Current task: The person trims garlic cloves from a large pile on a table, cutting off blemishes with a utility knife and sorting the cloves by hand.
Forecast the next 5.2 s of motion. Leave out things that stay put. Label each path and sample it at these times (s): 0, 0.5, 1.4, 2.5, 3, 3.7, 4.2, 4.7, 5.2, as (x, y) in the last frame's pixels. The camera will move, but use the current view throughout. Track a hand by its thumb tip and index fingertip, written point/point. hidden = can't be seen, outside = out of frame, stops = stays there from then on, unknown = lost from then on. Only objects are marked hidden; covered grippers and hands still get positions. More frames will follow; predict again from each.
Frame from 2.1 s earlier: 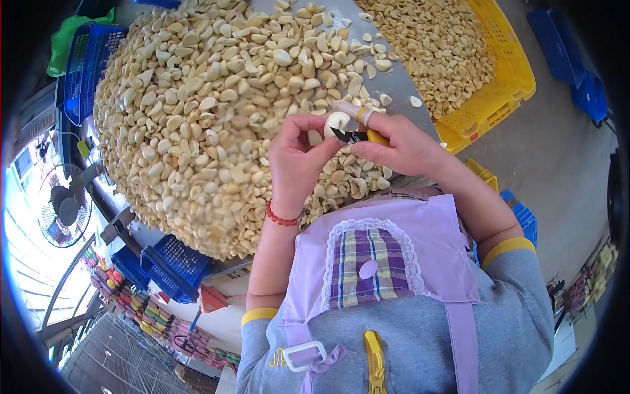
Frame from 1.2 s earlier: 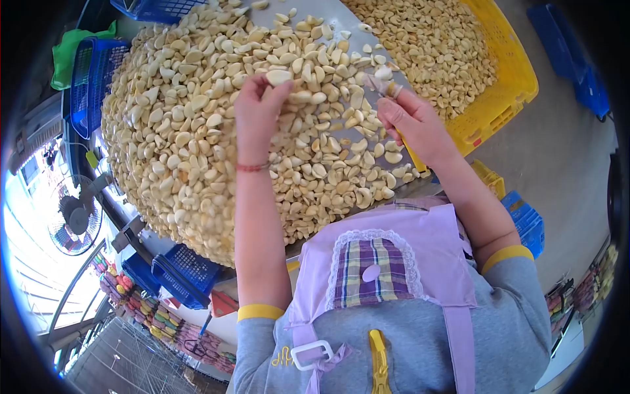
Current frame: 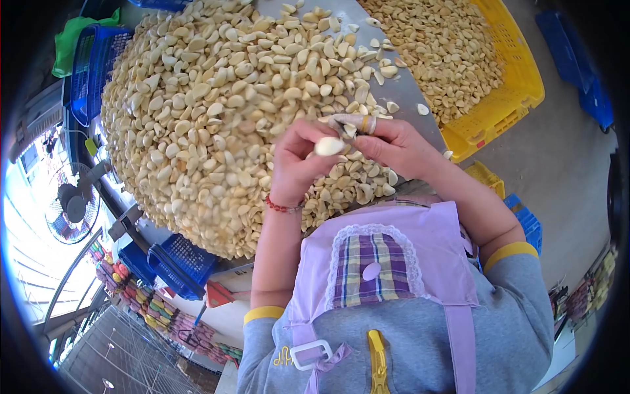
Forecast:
yellow utility knife: (370, 136) (401, 125) (420, 136) (420, 129) (383, 123) (375, 131) (407, 132) (426, 135) (405, 145)
white garlic clove: hidden hidden hidden hidden (350, 117) (332, 147) hidden hidden hidden
left hand: (331, 151)/(323, 139) (333, 92)/(325, 66) (269, 79)/(263, 73) (323, 65)/(325, 64) (334, 113)/(341, 120) (317, 158)/(313, 148) (148, 271)/(147, 276) (318, 152)/(317, 137) (327, 158)/(321, 143)
right hand: (359, 138)/(341, 116) (386, 89)/(368, 84) (404, 97)/(389, 97) (402, 86)/(388, 85) (360, 128)/(346, 99) (359, 139)/(348, 118) (388, 94)/(374, 92) (412, 90)/(409, 105) (377, 116)/(365, 102)

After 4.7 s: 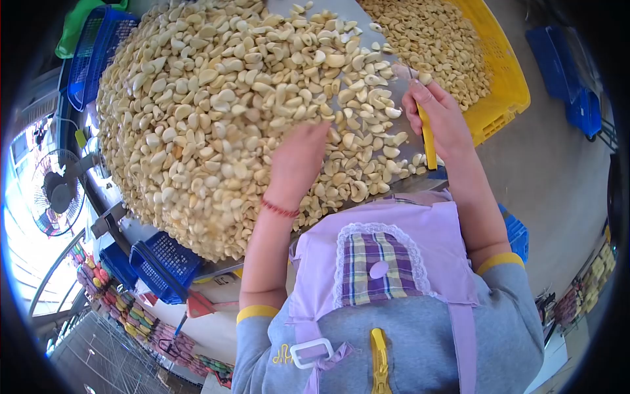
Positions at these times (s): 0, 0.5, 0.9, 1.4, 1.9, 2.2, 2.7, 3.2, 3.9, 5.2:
yellow utility knife: (425, 126) (405, 135) (371, 142) (368, 147) (382, 131) (386, 132) (366, 149) (369, 135) (358, 152) (356, 151)
white garlic clove: hidden hidden hidden hidden hidden hidden (304, 140) (254, 171) (292, 160) (287, 153)
left hand: (318, 145)/(319, 129) (330, 146)/(324, 132) (321, 134)/(320, 116) (326, 145)/(320, 136) (255, 149)/(249, 149) (255, 149)/(244, 144) (291, 144)/(298, 139) (239, 160)/(243, 149) (318, 155)/(309, 148) (316, 152)/(300, 141)
right hand: (413, 84)/(410, 98) (381, 106)/(368, 95) (353, 151)/(336, 119) (354, 162)/(336, 124) (358, 125)/(345, 104) (362, 127)/(349, 105) (347, 162)/(332, 118) (352, 140)/(335, 117) (341, 167)/(323, 128) (340, 166)/(323, 125)

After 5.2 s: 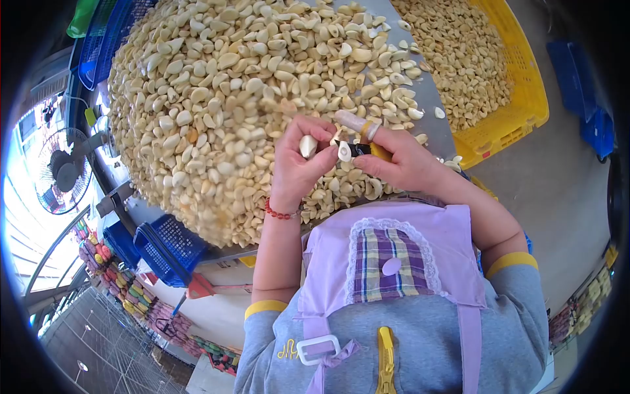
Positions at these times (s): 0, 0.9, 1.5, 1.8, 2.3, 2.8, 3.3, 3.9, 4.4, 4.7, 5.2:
yellow utility knife: (378, 151) (409, 135) (408, 137) (379, 143) (388, 134) (390, 141) (478, 110) (497, 105) (500, 106) (500, 113) (441, 124)
brownish garlic clove: (287, 107) (287, 107) (301, 102) (337, 118) (357, 121) (363, 124) hidden hidden hidden hidden hidden
white garlic clove: hidden hidden hidden hidden hidden hidden (461, 116) (461, 116) (461, 116) (458, 113) (441, 107)
left hand: (339, 149)/(323, 136) (125, 244)/(121, 243) (308, 113)/(294, 103) (334, 135)/(324, 116) (352, 141)/(343, 122) (361, 143)/(351, 126) (364, 98)/(362, 90) (366, 72)/(364, 60) (419, 122)/(424, 115) (436, 121)/(441, 112) (408, 118)/(402, 115)
right hand: (361, 164)/(347, 121) (396, 103)/(386, 110) (382, 121)/(374, 104) (360, 153)/(351, 117) (368, 134)/(356, 124) (375, 148)/(359, 118) (479, 71)/(464, 62) (507, 70)/(491, 57) (507, 67)/(493, 71) (502, 80)/(487, 75) (428, 125)/(410, 97)

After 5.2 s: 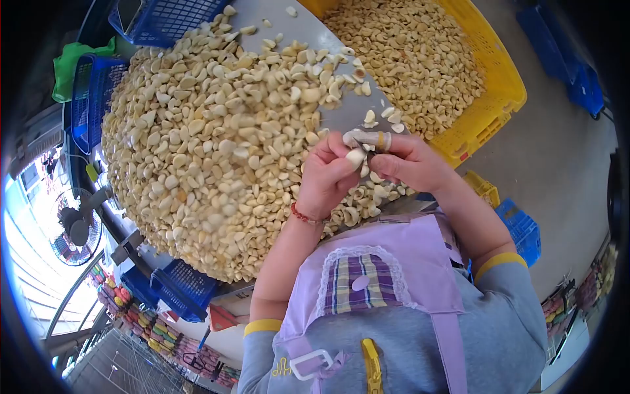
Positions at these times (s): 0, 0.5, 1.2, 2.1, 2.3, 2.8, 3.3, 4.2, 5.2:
yellow utility knife: (386, 154) (402, 136) (399, 134) (360, 151) (371, 134) (396, 138) (354, 151) (372, 148) (350, 173)
white garlic clove: hidden hidden hidden (329, 143) (272, 132) hidden hidden hidden hidden
pale garlic clove: hidden hidden hidden hidden hidden (309, 87) (314, 148) hidden hidden
left hand: (346, 160)/(342, 157) (288, 82)/(284, 78) (275, 80)/(267, 87) (318, 154)/(314, 147) (265, 127)/(274, 121) (302, 89)/(305, 91) (295, 140)/(326, 131) (255, 96)/(244, 89) (307, 176)/(294, 167)
right hand: (371, 159)/(352, 133) (385, 105)/(371, 101) (380, 98)/(373, 107) (341, 158)/(324, 125) (349, 136)/(338, 111) (372, 111)/(362, 95) (339, 159)/(322, 131) (347, 122)/(336, 111) (333, 188)/(318, 144)

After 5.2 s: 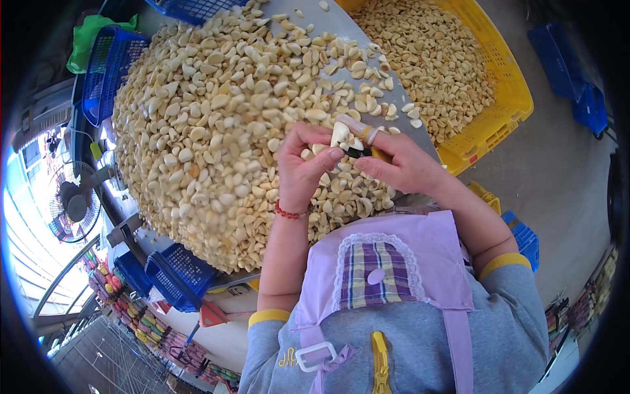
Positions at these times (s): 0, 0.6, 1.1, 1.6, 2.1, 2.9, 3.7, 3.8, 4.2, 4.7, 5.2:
yellow utility knife: (377, 154) (370, 153) (411, 133) (385, 156) (354, 156) (390, 150) (366, 148) (365, 150) (399, 143) (380, 137) (371, 139)
pale garlic clove: (341, 134) (340, 147) (138, 279) hidden hidden hidden hidden hidden hidden hidden hidden
yellowish garlic clove: hidden hidden hidden hidden (315, 114) (315, 114) (315, 114) (315, 114) (315, 114) (335, 125) (342, 131)
left hand: (338, 150)/(324, 142) (327, 157)/(318, 156) (139, 279)/(140, 278) (255, 139)/(240, 138) (310, 158)/(302, 148) (276, 104)/(269, 99) (323, 145)/(317, 136) (333, 150)/(323, 140) (307, 123)/(302, 119) (322, 131)/(324, 126) (335, 137)/(333, 127)
right hand: (361, 166)/(348, 124) (353, 154)/(340, 123) (403, 99)/(396, 108) (365, 126)/(359, 133) (338, 163)/(328, 135) (367, 127)/(360, 129) (349, 154)/(337, 125) (348, 157)/(335, 130) (381, 107)/(368, 107) (360, 137)/(353, 125) (357, 136)/(348, 126)

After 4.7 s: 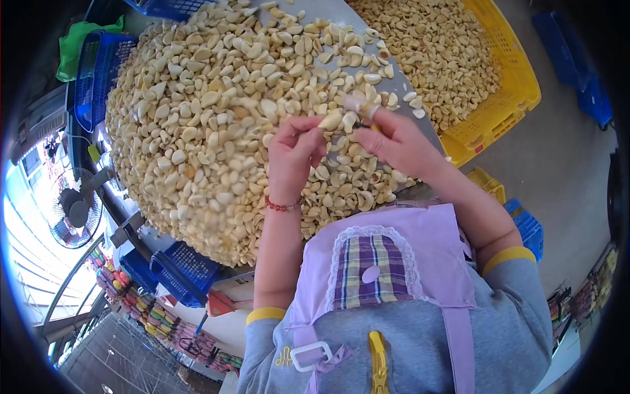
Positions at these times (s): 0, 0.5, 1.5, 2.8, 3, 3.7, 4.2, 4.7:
yellow utility knife: (380, 132) (370, 135) (389, 148) (369, 144) (368, 137) (399, 136) (377, 130) (395, 152)
white garlic clove: hidden hidden hidden (334, 128) (313, 147) hidden hidden hidden
pale garlic clove: hidden hidden hidden hidden hidden hidden (328, 111) (212, 200)
left hand: (317, 127)/(319, 121) (331, 134)/(329, 123) (276, 124)/(266, 118) (329, 141)/(314, 133) (294, 152)/(300, 145) (306, 68)/(298, 67) (328, 120)/(318, 113) (200, 216)/(207, 196)
right hand: (358, 134)/(350, 120) (354, 132)/(345, 120) (362, 122)/(358, 132) (347, 153)/(334, 112) (349, 139)/(336, 116) (376, 104)/(367, 99) (358, 136)/(346, 107) (371, 122)/(358, 105)

